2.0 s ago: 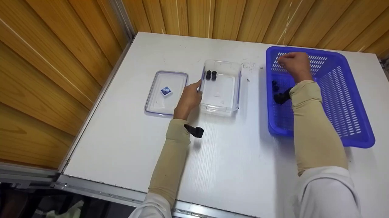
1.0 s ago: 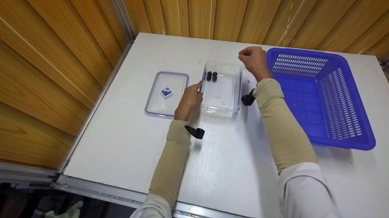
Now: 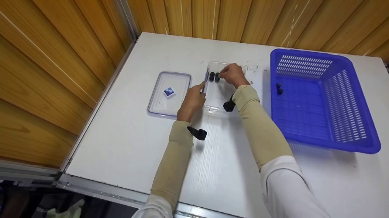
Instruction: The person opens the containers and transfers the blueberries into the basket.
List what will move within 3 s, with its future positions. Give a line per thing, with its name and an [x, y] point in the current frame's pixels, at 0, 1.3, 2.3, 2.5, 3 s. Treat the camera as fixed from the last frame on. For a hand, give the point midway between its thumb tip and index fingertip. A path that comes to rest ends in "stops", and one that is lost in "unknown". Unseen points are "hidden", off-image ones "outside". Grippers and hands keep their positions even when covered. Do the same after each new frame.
blueberry: [217, 79] [216, 79] [223, 73] [226, 69] hidden
right hand: [223, 77] [221, 82] [227, 75] [230, 71] unknown

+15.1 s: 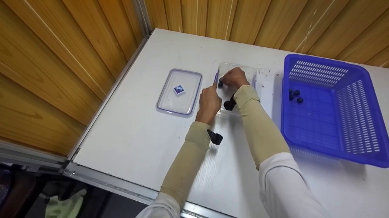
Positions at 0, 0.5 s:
blueberry: [221, 79] [232, 70]
right hand: [226, 82] [235, 72]

